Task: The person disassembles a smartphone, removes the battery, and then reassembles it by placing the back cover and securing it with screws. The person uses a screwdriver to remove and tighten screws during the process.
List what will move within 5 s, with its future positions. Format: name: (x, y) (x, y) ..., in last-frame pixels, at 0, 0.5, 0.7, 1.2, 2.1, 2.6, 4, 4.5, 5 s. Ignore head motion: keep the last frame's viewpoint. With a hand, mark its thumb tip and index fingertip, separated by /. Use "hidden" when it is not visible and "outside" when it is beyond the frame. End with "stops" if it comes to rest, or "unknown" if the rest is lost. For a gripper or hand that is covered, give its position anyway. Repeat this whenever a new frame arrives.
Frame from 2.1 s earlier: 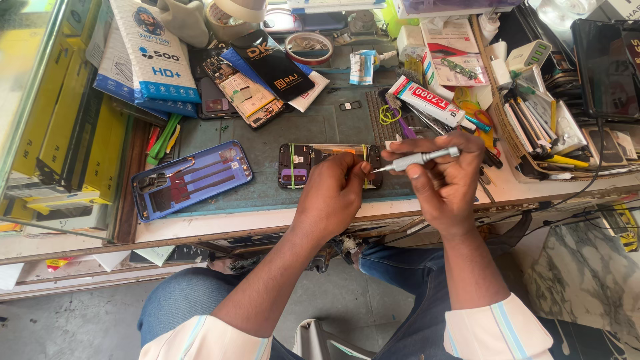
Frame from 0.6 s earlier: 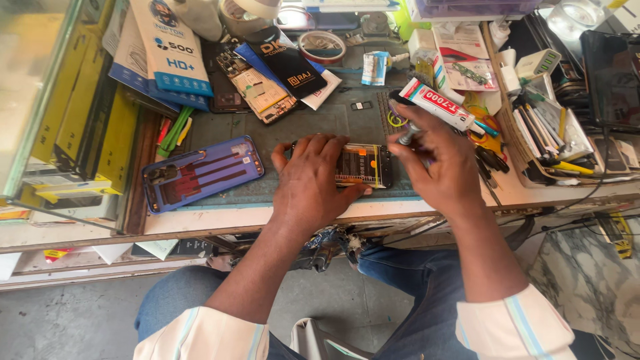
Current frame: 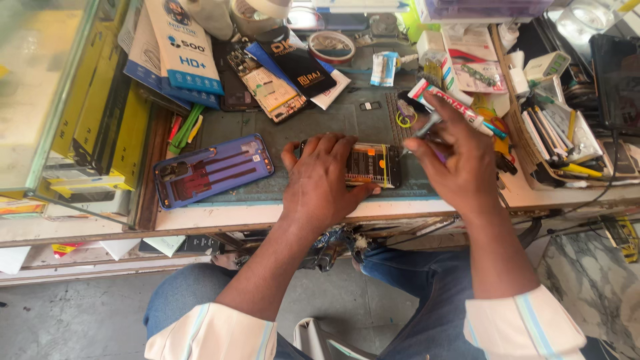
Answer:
opened smartphone body: (348, 164) (350, 164) (349, 163) (351, 162) (391, 246) stops
silver precision screwdriver: (422, 131) (420, 131) (418, 133) (447, 136) (466, 273) (454, 159) stops
left hand: (375, 192)/(350, 137) (376, 191)/(353, 139) (375, 191)/(353, 139) (377, 192)/(351, 133) outside/(391, 354) outside/(354, 354) (344, 342)/(345, 329) (353, 331)/(355, 314) (322, 281)/(318, 265)
right hand: (407, 143)/(430, 91) (409, 147)/(424, 97) (405, 147)/(424, 102) (425, 136)/(463, 98) (436, 231)/(443, 203) (447, 350)/(446, 338) (413, 334)/(413, 325) (399, 308)/(393, 294) (423, 273)/(417, 258)

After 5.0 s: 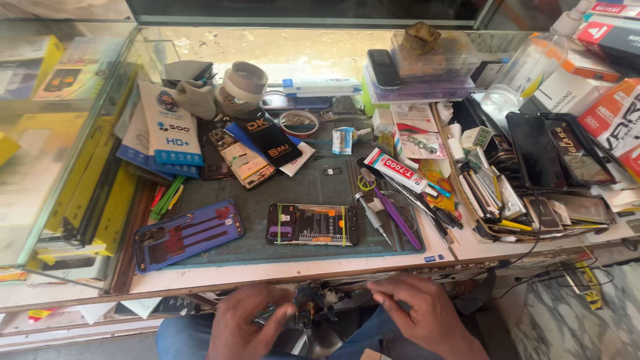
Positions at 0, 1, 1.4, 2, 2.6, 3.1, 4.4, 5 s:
black smartphone with charging cable: (535, 150) (535, 150) (535, 150) (535, 150) (535, 150) (527, 140) (539, 133) (539, 135)
left hand: (288, 310)/(286, 296) (274, 239)/(276, 231) (263, 235)/(267, 222) (265, 236)/(266, 212) stops
right hand: (378, 298)/(373, 285) (338, 244)/(346, 220) (341, 243)/(348, 213) (320, 251)/(324, 204) (374, 212)/(388, 179) (503, 163)/(552, 157) (521, 167)/(574, 152) (521, 167)/(575, 150)

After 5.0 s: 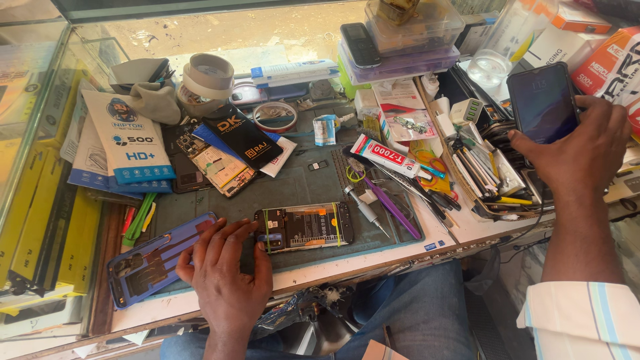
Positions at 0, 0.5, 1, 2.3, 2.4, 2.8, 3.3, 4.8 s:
opened smartphone body: (304, 227) (304, 227) (304, 227) (307, 232) (306, 232) (307, 233) (303, 227) (304, 286)
black smartphone with charging cable: (543, 103) (545, 105) (531, 105) (508, 118) stops
green rubber band: (267, 230) (267, 230) (267, 230) (265, 240) (264, 241) (266, 240) (262, 230) (262, 264)
black motherboard cover with blue camera bezel: (271, 231) (271, 231) (271, 231) (266, 242) (265, 243) (267, 242) (263, 234) (263, 268)
left hand: (256, 245)/(250, 224) (254, 245)/(251, 224) (254, 250)/(248, 230) (232, 266)/(228, 232) (230, 267)/(226, 232) (236, 268)/(230, 229) (245, 268)/(233, 224) (289, 270)/(276, 222)
right hand: (523, 138)/(581, 115) (523, 138)/(579, 118) (516, 133)/(565, 111) (313, 264)/(298, 202) (314, 266)/(298, 202) (314, 265)/(302, 198) (310, 260)/(302, 197) (316, 311)/(315, 261)

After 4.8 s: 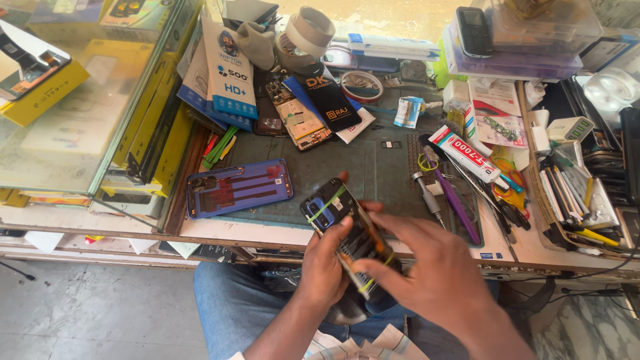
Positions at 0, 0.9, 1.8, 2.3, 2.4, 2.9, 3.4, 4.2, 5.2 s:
opened smartphone body: (351, 240) (365, 313) (373, 315) (371, 309) (371, 315) (373, 308) (366, 307) (365, 309) (365, 316)
green rubber band: (327, 204) (361, 269) (384, 275) (381, 272) (377, 276) (384, 269) (406, 190) (400, 177) (400, 177)
black motherboard cover with blue camera bezel: (328, 207) (365, 271) (380, 277) (375, 270) (375, 277) (377, 271) (367, 267) (364, 268) (358, 271)
left hand: (346, 220)/(341, 175) (372, 284)/(389, 289) (389, 290)/(393, 307) (378, 284)/(394, 288) (387, 287)/(399, 306) (379, 288)/(395, 293) (370, 282)/(383, 246) (368, 307)/(387, 287) (372, 311)/(392, 291)
right hand: (365, 261)/(376, 218) (378, 279)/(381, 265) (401, 251)/(407, 250) (403, 276)/(408, 271) (393, 281)/(399, 274) (405, 249)/(411, 249) (411, 195)/(416, 190) (374, 283)/(363, 247) (377, 298)/(353, 272)

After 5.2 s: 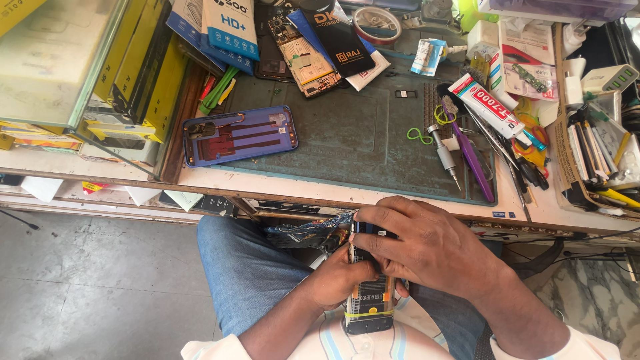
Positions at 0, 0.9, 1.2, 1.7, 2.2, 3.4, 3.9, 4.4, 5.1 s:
opened smartphone body: (370, 280) (370, 276) (370, 273) (370, 274) (369, 273) (363, 262) (361, 253) (352, 188) (359, 164)
black motherboard cover with blue camera bezel: (366, 235) (372, 231) (372, 230) (373, 230) (374, 228) (415, 111) stops
left hand: (376, 275)/(398, 256) (375, 255)/(396, 258) (340, 220)/(397, 249) (342, 223)/(396, 245) (342, 224)/(396, 251) (334, 216)/(381, 202) (326, 209)/(375, 187) (322, 168)/(332, 135) (364, 175)/(360, 159)
right hand: (384, 263)/(360, 235) (383, 253)/(382, 233) (380, 253)/(384, 235) (378, 259)/(384, 237) (381, 254)/(386, 235) (418, 126)/(423, 111) (423, 132)/(429, 118) (371, 249)/(400, 158) (381, 211)/(394, 131)

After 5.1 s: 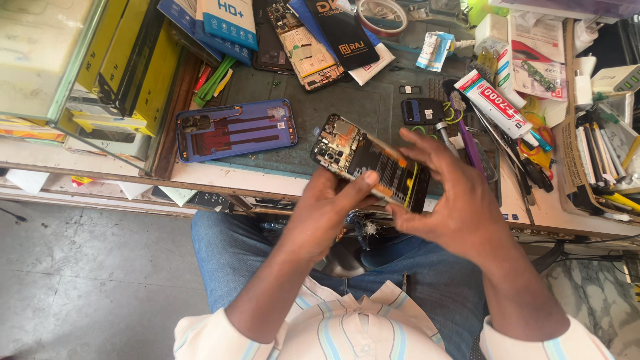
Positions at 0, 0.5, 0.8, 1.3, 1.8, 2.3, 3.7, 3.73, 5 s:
opened smartphone body: (370, 164) (370, 152) (367, 148) (368, 146) (369, 147) (360, 152) stops
blue phone back cover: (236, 129) (236, 129) (236, 129) (237, 126) (242, 130) (298, 142) (370, 125) (370, 125) (375, 117)
left hand: (374, 174)/(368, 156) (317, 165)/(311, 147) (308, 191)/(292, 143) (210, 165)/(205, 148) (212, 157)/(208, 152) (256, 166)/(257, 158) (330, 136)/(322, 84) (331, 133)/(324, 86) (325, 113)/(328, 99)
right hand: (390, 213)/(407, 129) (386, 189)/(395, 110) (387, 186)/(390, 111) (388, 185)/(390, 112) (385, 183)/(393, 120) (379, 182)/(394, 128) (426, 122)/(411, 116) (429, 119)/(411, 116) (422, 126)/(420, 113)

